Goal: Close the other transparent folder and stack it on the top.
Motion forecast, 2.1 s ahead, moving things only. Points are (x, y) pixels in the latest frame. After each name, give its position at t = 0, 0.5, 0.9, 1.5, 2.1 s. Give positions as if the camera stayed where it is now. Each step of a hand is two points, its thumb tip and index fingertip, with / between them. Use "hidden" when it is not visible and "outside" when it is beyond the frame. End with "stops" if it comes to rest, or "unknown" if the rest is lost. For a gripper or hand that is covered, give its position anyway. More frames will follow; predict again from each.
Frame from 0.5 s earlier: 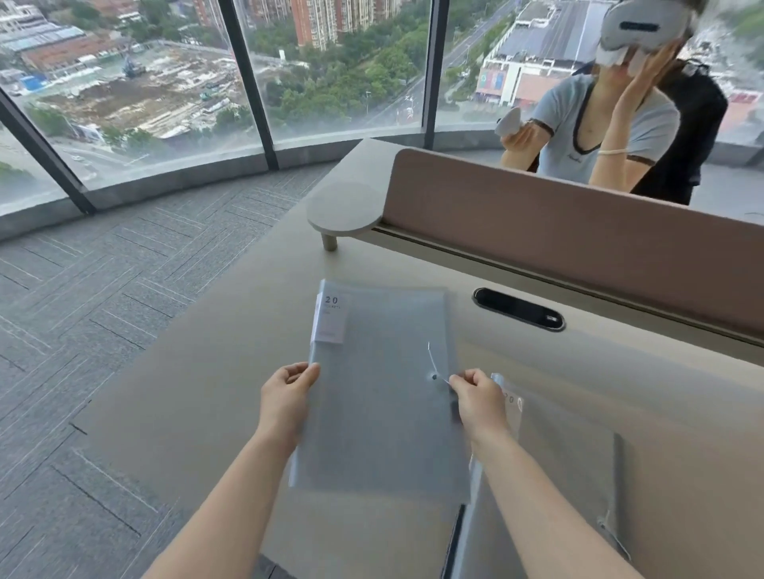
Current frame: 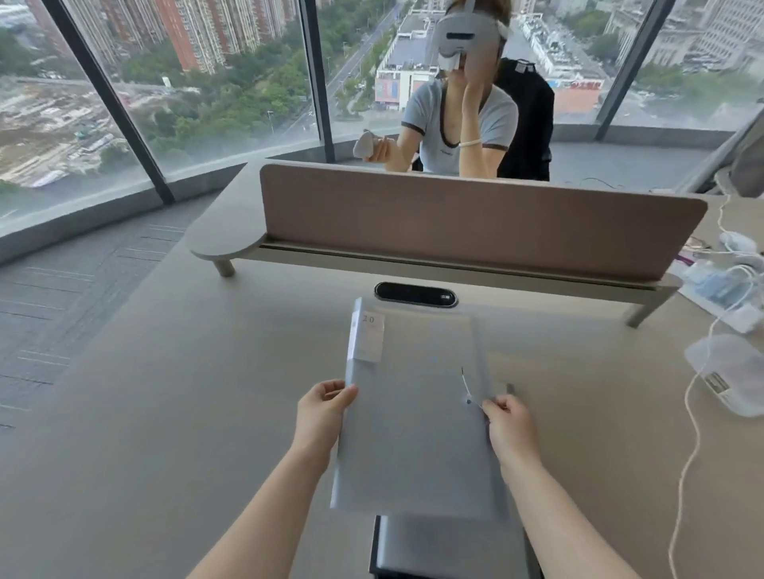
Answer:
transparent folder with string tie: (417, 406) (455, 462) (455, 469) (455, 467) (428, 424)
left hand: (356, 390)/(352, 389) (398, 440)/(391, 437) (403, 446)/(389, 439) (407, 465)/(407, 463) (386, 419)/(381, 418)
right hand: (487, 406)/(487, 414) (522, 468)/(523, 477) (520, 471)/(526, 482) (526, 493)/(527, 497) (495, 457)/(489, 443)

